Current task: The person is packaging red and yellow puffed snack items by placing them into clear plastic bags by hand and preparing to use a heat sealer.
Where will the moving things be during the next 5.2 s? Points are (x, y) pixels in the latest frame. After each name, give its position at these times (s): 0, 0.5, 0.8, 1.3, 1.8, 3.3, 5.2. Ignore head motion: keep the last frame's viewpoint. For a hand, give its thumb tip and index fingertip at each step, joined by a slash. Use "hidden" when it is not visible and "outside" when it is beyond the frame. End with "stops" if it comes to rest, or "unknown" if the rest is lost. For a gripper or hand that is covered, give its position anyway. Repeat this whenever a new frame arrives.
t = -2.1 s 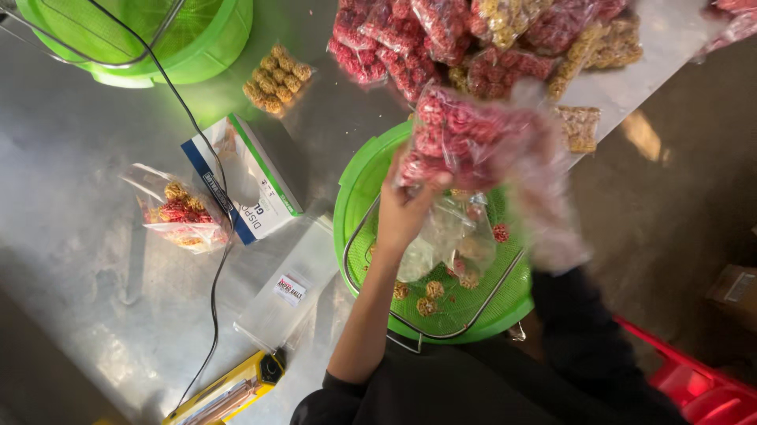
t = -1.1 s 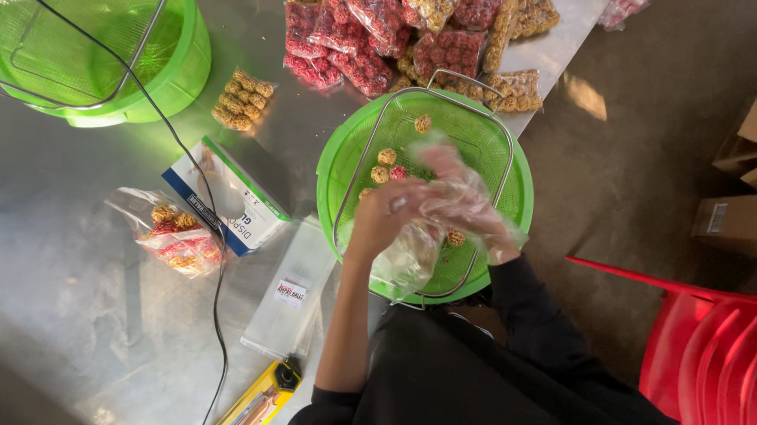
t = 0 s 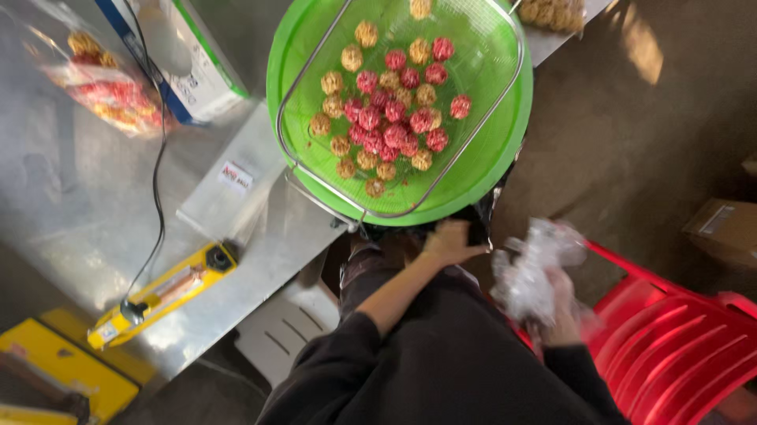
clear plastic bag with label: (234, 177) (234, 177) (234, 177) (234, 177) (216, 180) (200, 170) outside
left hand: (488, 247)/(466, 214) (386, 257)/(396, 260) (198, 130)/(189, 126) (283, 173)/(266, 157) (247, 153)/(249, 143) (254, 140)/(252, 132) (370, 186)/(331, 159)
right hand: (496, 248)/(488, 233) (471, 193)/(464, 190) (536, 211)/(521, 206) (511, 187)/(506, 178) (512, 162)/(507, 161) (179, 113)/(174, 108) outside

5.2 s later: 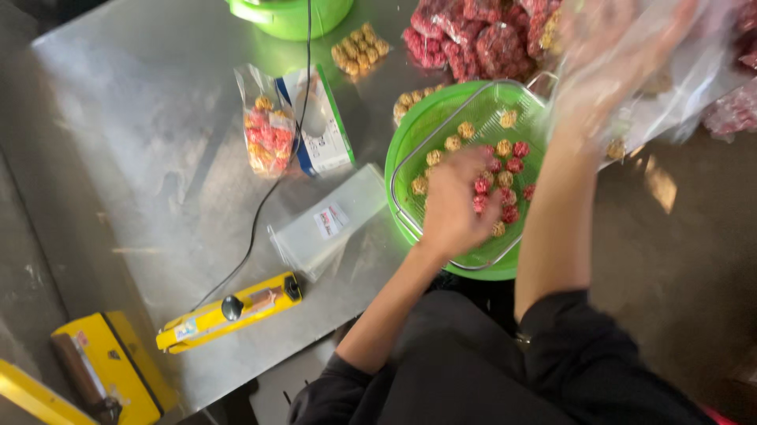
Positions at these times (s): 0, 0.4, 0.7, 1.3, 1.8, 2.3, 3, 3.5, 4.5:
clear plastic bag with label: (633, 77) (522, 117) (495, 131) (335, 199) (332, 185) (351, 174) stops
left hand: (502, 192)/(497, 159) (481, 211)/(475, 186) (448, 199)/(446, 190) (321, 199)/(326, 180) (318, 208)/(317, 177) (340, 200)/(331, 151) (341, 196)/(326, 152) (347, 206)/(326, 157) (348, 207)/(328, 156)
right hand: outside (466, 100)/(517, 61) (463, 116)/(490, 77) (438, 215)/(443, 164) (456, 199)/(453, 176) (364, 149)/(373, 119) (424, 218)/(399, 186) (415, 169)/(414, 158) (424, 186)/(427, 151)

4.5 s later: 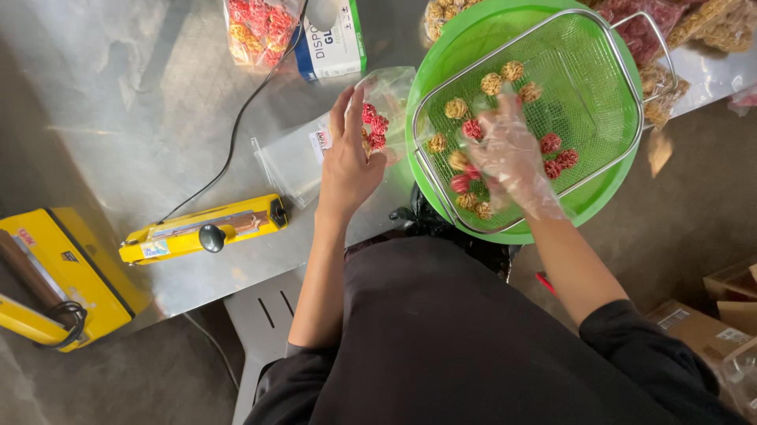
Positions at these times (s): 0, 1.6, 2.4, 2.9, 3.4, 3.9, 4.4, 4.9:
clear plastic bag with label: (378, 118) (370, 121) (354, 123) (355, 127) (359, 129) (354, 122) (346, 104) (360, 117)
left hand: (371, 157)/(358, 84) (358, 157)/(343, 88) (345, 160)/(323, 93) (347, 163)/(323, 96) (345, 167)/(334, 99) (340, 161)/(330, 93) (333, 140)/(309, 69) (350, 155)/(328, 85)
right hand: (461, 137)/(476, 91) (507, 182)/(485, 174) (438, 132)/(434, 101) (457, 182)/(442, 167) (424, 141)/(419, 120) (490, 113)/(500, 90) (477, 182)/(480, 145) (392, 130)/(402, 87)

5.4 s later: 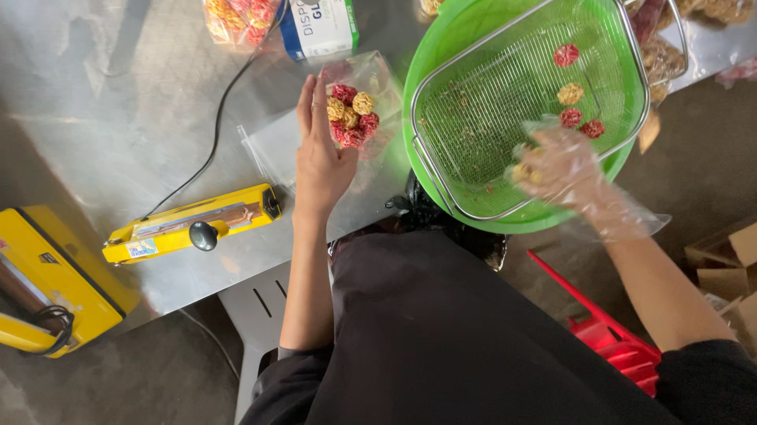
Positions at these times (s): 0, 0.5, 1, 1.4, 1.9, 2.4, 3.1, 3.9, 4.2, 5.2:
clear plastic bag with label: (355, 112) (354, 100) (356, 106) (356, 108) (357, 108) (363, 80) (349, 98) outside outside outside
small packet of yellow puffed balls: hidden hidden hidden hidden outside outside outside outside outside (573, 97)
left hand: (341, 150)/(319, 76) (334, 145)/(315, 75) (346, 152)/(315, 86) (352, 145)/(318, 87) (347, 147)/(321, 81) (349, 133)/(326, 59) (350, 138)/(308, 77) (217, 14)/outside (211, 14)/outside (565, 109)/(567, 103)
right hand: (508, 181)/(511, 152) (496, 170)/(516, 131) (512, 147)/(508, 138) (352, 103)/(353, 79) (498, 82)/(509, 46) (551, 171)/(572, 120) (349, 128)/(340, 79) outside outside (540, 134)/(561, 98)

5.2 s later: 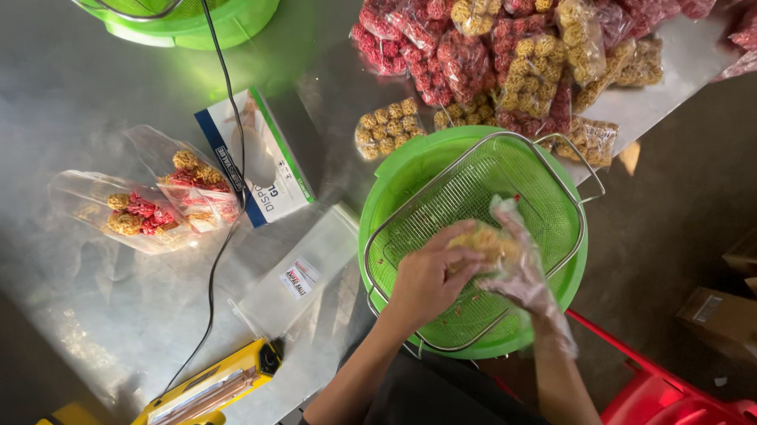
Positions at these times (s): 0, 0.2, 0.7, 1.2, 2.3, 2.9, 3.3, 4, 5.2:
small packet of yellow puffed balls: (485, 248) (478, 256) (354, 262) (368, 283) (441, 316) (390, 278) (423, 260) (450, 308) (361, 177)
packet of red puffed balls: (465, 65) (465, 65) (461, 71) hidden (479, 255) hidden hidden hidden hidden
large packet of yellow puffed balls: (530, 76) (530, 76) (530, 76) (530, 76) (530, 76) (518, 93) (473, 74) (496, 232) (550, 163)
packet of red puffed balls: (431, 80) (431, 80) (431, 80) (431, 80) (431, 80) (431, 80) (431, 80) (431, 80) (374, 99)
left hand: (479, 266)/(481, 256) (490, 283)/(497, 275) (309, 233)/(324, 249) (371, 220)/(368, 185) (476, 268)/(477, 258) (353, 235)/(350, 248) (421, 214)/(389, 166) (502, 274)/(483, 225) (355, 109)/(360, 121)
right hand: (474, 271)/(487, 224) (473, 281)/(468, 258) (441, 95)/(439, 59) unknown

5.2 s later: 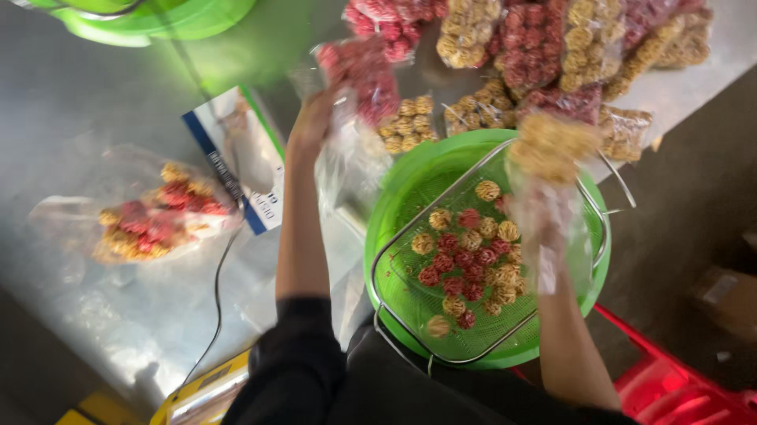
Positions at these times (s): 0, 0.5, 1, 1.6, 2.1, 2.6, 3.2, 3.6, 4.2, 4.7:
small packet of yellow puffed balls: (349, 165) (326, 294) (356, 299) (301, 410) (517, 374) hidden hidden hidden hidden hidden
large packet of yellow puffed balls: (554, 146) (320, 139) stops
packet of red puffed balls: (361, 78) (332, 177) (491, 216) (304, 137) hidden hidden hidden (293, 116) stops
left hand: (339, 91)/(346, 103) (332, 238)/(325, 222) (447, 286)/(442, 233) (233, 355)/(257, 337) (451, 386)/(451, 372) (395, 367)/(392, 359) (337, 258)/(314, 228) (336, 270)/(313, 235) (328, 272)/(316, 248) (321, 257)/(322, 238)
right hand: (520, 187)/(535, 166) (388, 173)/(397, 126) (478, 238)/(480, 222) (300, 166)/(321, 134) (516, 333)/(507, 323) (503, 272)/(498, 257) (565, 356)/(563, 352) (540, 328)/(553, 316) (562, 319)/(564, 312) (565, 309)/(590, 304)

